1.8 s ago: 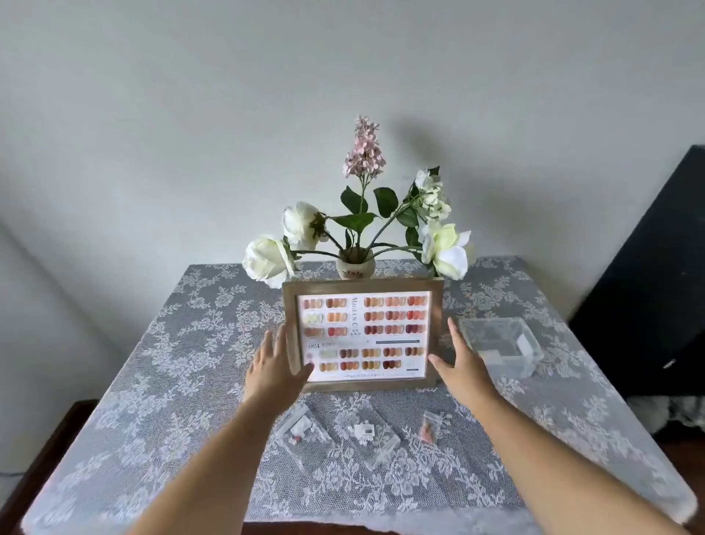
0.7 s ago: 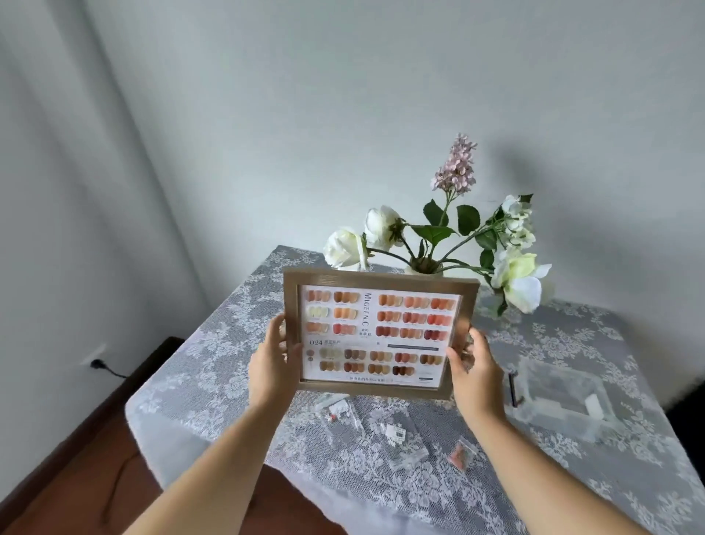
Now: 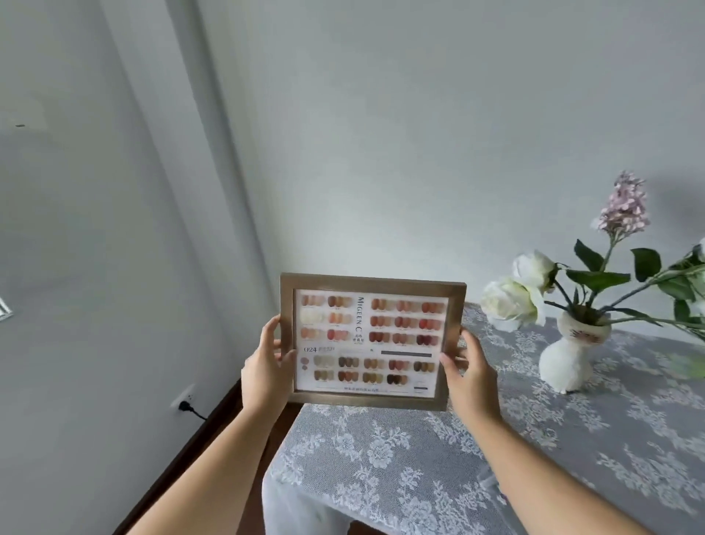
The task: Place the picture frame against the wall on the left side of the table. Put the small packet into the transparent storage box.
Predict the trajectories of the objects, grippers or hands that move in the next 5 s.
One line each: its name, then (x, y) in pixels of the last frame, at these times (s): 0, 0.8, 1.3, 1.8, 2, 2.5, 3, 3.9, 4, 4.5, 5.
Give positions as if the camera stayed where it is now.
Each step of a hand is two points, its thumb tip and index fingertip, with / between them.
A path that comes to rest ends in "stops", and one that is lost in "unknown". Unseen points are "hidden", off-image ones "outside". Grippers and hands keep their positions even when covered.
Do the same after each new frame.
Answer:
framed nail color chart: (370, 342) (395, 294) (416, 273) (423, 285) (422, 285) (419, 278) stops
clear packet with red and white pieces: (509, 491) (509, 491) (509, 491) (509, 491) (509, 491) (509, 491) (509, 491) (509, 491) (513, 489) (564, 455) (679, 464)
clear packet with white pieces: (581, 529) (581, 529) (581, 529) (581, 529) (581, 529) (581, 529) (581, 529) (581, 529) (584, 527) (658, 474) outside
left hand: (294, 349)/(284, 317) (341, 294)/(341, 269) (369, 270)/(367, 249) (375, 279)/(373, 260) (376, 278)/(372, 261) (376, 279)/(366, 259) (420, 362)/(415, 331) (514, 514)/(511, 448) (511, 504)/(508, 461) (569, 428)/(561, 429) (676, 436)/(670, 439)
right hand: (442, 356)/(457, 331) (447, 303)/(461, 287) (461, 282)/(474, 270) (467, 294)/(480, 282) (463, 293)/(480, 281) (445, 300)/(464, 281) (507, 390)/(516, 365) outside/(596, 480) outside/(598, 482) (671, 470)/(669, 461) outside

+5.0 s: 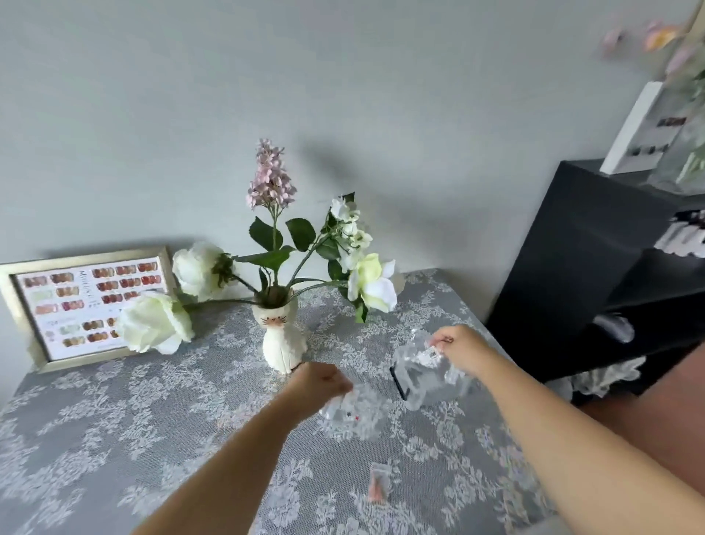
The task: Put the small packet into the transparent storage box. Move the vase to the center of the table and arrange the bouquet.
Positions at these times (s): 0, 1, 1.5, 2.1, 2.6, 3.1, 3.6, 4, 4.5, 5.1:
clear packet with red and white pieces: (352, 411) (384, 378) (422, 376) hidden hidden hidden hidden hidden hidden hidden
small packet with orange pieces: (379, 483) (379, 483) (379, 483) (379, 483) (383, 477) (394, 424) (433, 368) (434, 375) hidden hidden
left hand: (348, 386)/(345, 391) (385, 366)/(387, 367) (416, 359)/(410, 354) (382, 429)/(373, 398) (388, 476)/(389, 449) (393, 409)/(392, 407) (426, 361)/(420, 359) (418, 360)/(412, 349) (324, 380)/(311, 363) (283, 366)/(265, 335)
right hand: (439, 345)/(430, 346) (438, 352)/(429, 347) (461, 389)/(439, 331) (432, 398)/(403, 336) (428, 399)/(397, 340) (444, 395)/(411, 334) (457, 386)/(434, 334) (456, 383)/(434, 330) (376, 387)/(361, 339) (294, 360)/(303, 323)

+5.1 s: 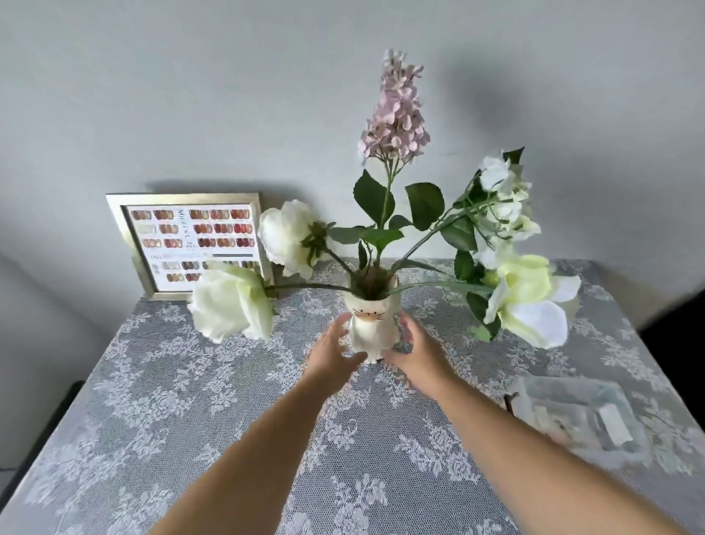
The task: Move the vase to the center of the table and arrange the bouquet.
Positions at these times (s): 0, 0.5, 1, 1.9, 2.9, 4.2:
white ceramic vase: (372, 325) (373, 315) (372, 267) (371, 262) (367, 270) (367, 270)
bouquet of white and pink flowers: (382, 229) (381, 221) (384, 175) (386, 182) (389, 166) (365, 166)
left hand: (366, 359)/(351, 315) (369, 343)/(357, 312) (370, 291)/(354, 259) (369, 283)/(354, 253) (314, 221)/(297, 192) (352, 227)/(338, 186)
right hand: (381, 355)/(398, 311) (373, 344)/(389, 306) (373, 293)/(387, 258) (374, 282)/(384, 253) (456, 218)/(469, 179) (427, 231)/(427, 194)

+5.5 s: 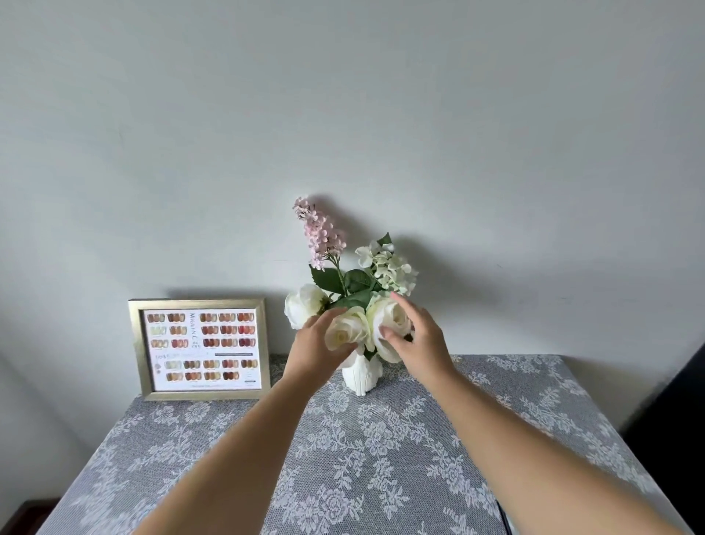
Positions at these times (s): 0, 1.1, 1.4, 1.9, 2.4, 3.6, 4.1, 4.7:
left hand: (359, 344)/(345, 307) (359, 351)/(342, 309) (313, 317)/(289, 294) (310, 312)/(290, 296) (310, 301)/(306, 304) (358, 339)/(337, 296) (360, 338)/(334, 294) (362, 330)/(334, 291)
right hand: (382, 332)/(389, 294) (361, 301)/(374, 300) (363, 285)/(373, 299) (363, 296)/(356, 288) (366, 267)/(365, 273) (390, 339)/(393, 317) (385, 285)/(401, 269) (381, 275)/(387, 276)

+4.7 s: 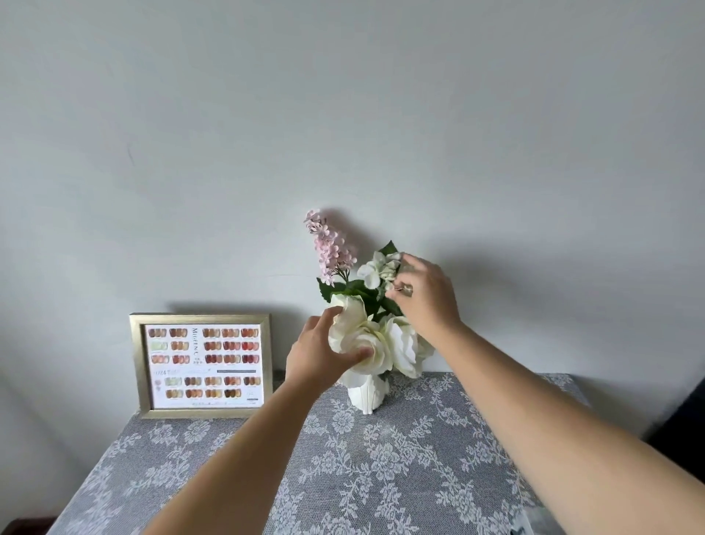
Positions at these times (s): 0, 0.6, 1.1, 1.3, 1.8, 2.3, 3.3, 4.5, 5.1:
left hand: (371, 351)/(343, 309) (372, 350)/(337, 306) (374, 349)/(337, 301) (374, 349)/(339, 302) (374, 350)/(340, 301) (370, 343)/(339, 297) (377, 350)/(338, 295) (376, 360)/(342, 295) (344, 257)/(329, 262)
right hand: (391, 293)/(397, 294) (381, 334)/(373, 326) (404, 279)/(401, 274) (403, 276)/(411, 274) (377, 305)/(388, 286) (384, 306)/(392, 311) (383, 327)/(384, 301) (404, 338)/(400, 304) (381, 333)/(385, 289)

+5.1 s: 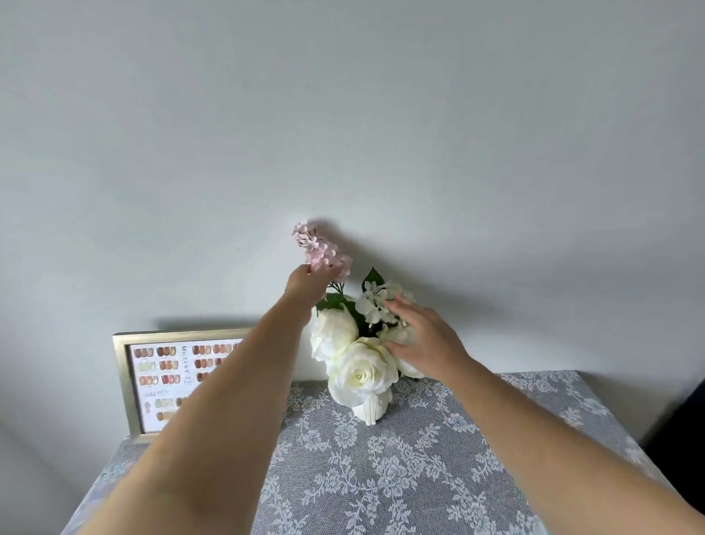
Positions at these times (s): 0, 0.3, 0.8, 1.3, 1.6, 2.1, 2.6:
left hand: (339, 264)/(323, 269) (346, 266)/(339, 271) (331, 285)/(327, 291) (334, 288)/(331, 283) (345, 291)/(332, 282) (340, 296)/(305, 265) (370, 361)/(348, 301)
right hand: (382, 343)/(384, 296) (381, 344)/(383, 301) (376, 343)/(377, 303) (377, 339)/(379, 300) (375, 339)/(376, 301) (377, 329)/(390, 282) (363, 354)/(377, 301)

